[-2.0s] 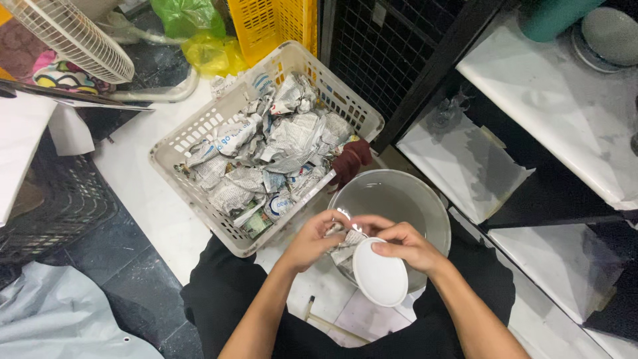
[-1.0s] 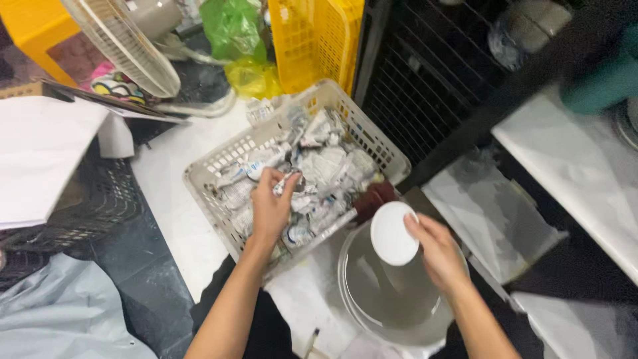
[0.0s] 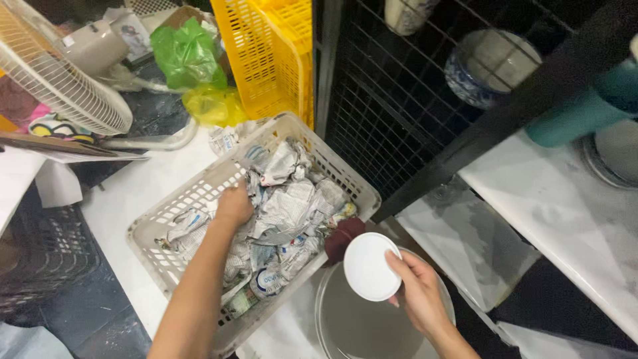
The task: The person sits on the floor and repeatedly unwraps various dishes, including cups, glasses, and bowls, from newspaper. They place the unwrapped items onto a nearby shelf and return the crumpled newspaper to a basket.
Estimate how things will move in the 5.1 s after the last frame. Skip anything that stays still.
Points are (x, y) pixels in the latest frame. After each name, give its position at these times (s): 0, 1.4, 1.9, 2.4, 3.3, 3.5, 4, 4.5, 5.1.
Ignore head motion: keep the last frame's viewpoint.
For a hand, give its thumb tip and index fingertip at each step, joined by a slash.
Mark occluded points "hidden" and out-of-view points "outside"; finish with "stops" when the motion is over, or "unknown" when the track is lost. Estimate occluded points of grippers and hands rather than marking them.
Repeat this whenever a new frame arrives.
small white bowl: (373, 266) (626, 140) (627, 132) outside hidden hidden hidden hidden hidden
colorful printed newspaper sheet: (343, 213) hidden hidden hidden hidden (349, 212) (321, 216) (330, 245) (332, 254)
left hand: (246, 196)/(243, 184) (562, 129)/(552, 150) (580, 122)/(555, 145) (437, 225)/(407, 239) (284, 238)/(287, 232) (285, 242)/(287, 232) (290, 246)/(290, 231) (320, 264)/(317, 237) (328, 254)/(332, 239)
right hand: (393, 255)/(381, 258) (611, 172)/(599, 161) (619, 160)/(611, 162) (446, 241)/(458, 248) (329, 230)/(324, 223) (326, 225)/(324, 220) (330, 210)/(330, 206) (348, 238)/(342, 235) (348, 260)/(345, 251)

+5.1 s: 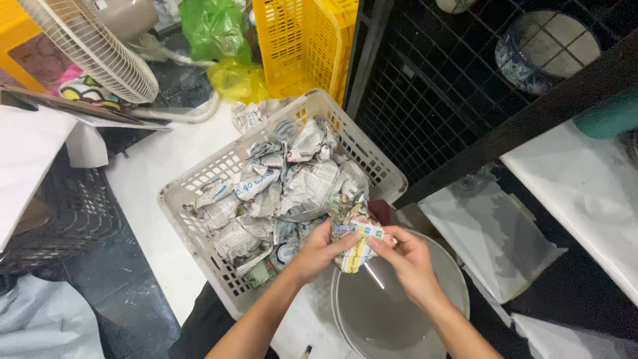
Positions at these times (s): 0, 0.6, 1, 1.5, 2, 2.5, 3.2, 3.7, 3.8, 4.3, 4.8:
colorful printed newspaper sheet: (356, 237) (361, 238) (373, 243) (373, 241) (376, 237) (364, 230) (380, 218) (379, 214) (378, 214) (367, 270) (380, 212)
small clear glass: hidden hidden hidden hidden hidden hidden hidden (315, 217) (308, 217) (327, 234) (320, 226)
left hand: (354, 236)/(357, 223) (356, 239)/(359, 219) (364, 249)/(361, 221) (369, 255)/(370, 233) (357, 245)/(366, 226) (347, 234)/(352, 222) (340, 225)/(344, 211) (331, 215)/(323, 208) (324, 211)/(314, 206) (339, 258)/(347, 227) (347, 242)/(347, 218)
right hand: (374, 243)/(370, 236) (375, 235)/(367, 226) (387, 225)/(384, 217) (372, 241)/(369, 225) (378, 230)/(377, 220) (374, 237)/(377, 210) (401, 214)/(412, 192) (401, 214)/(412, 193) (400, 213)/(410, 192) (381, 257)/(370, 233) (441, 207)/(404, 190)

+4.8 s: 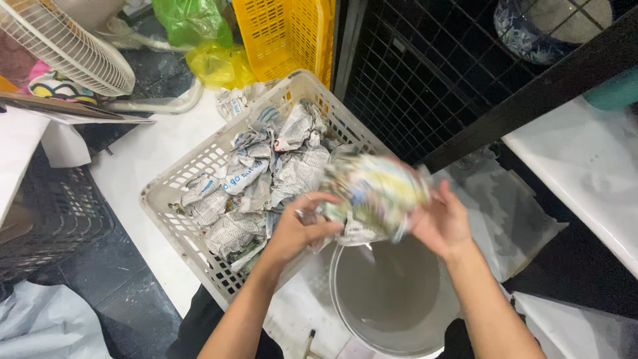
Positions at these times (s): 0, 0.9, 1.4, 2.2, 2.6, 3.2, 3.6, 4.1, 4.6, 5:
colorful printed newspaper sheet: (374, 196) (370, 206) (370, 235) (364, 195) (366, 195) (365, 221) (357, 213) (359, 211) (368, 222) (354, 242)
small clear glass: (311, 214) (314, 205) (322, 224) (320, 231) (319, 230) (316, 231) (312, 223) (312, 229) (322, 231) (320, 234)
left hand: (340, 230)/(339, 204) (337, 223)/(325, 213) (345, 252)/(343, 224) (343, 218)/(343, 212) (343, 221)/(341, 208) (337, 227)/(341, 211) (338, 220)/(337, 214) (332, 227)/(336, 225) (344, 236)/(345, 223) (343, 226)/(348, 231)
right hand: (438, 189)/(398, 172) (381, 219)/(393, 214) (374, 217)/(374, 206) (371, 215)/(368, 200) (364, 228)/(359, 206) (368, 233)/(362, 213) (375, 219)/(367, 199) (367, 225)/(363, 207) (377, 225)/(376, 209) (362, 247)/(353, 233)

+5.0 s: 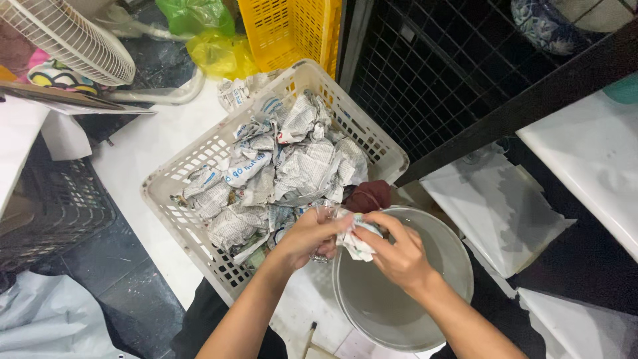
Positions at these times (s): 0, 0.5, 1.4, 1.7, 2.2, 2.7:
colorful printed newspaper sheet: (359, 235) (345, 210) (286, 106) (291, 110) hidden hidden
small clear glass: (324, 227) (308, 201) (282, 182) (284, 175) (361, 214) (520, 244)
left hand: (348, 219)/(353, 224) (340, 209)/(335, 200) (297, 184)/(294, 173) (294, 181)/(295, 165) (370, 226)/(371, 196) (408, 274)/(415, 242)
right hand: (367, 240)/(358, 227) (353, 218)/(360, 182) (284, 110)/(286, 104) (280, 114)/(283, 108) (349, 243)/(354, 227) (492, 255)/(501, 241)

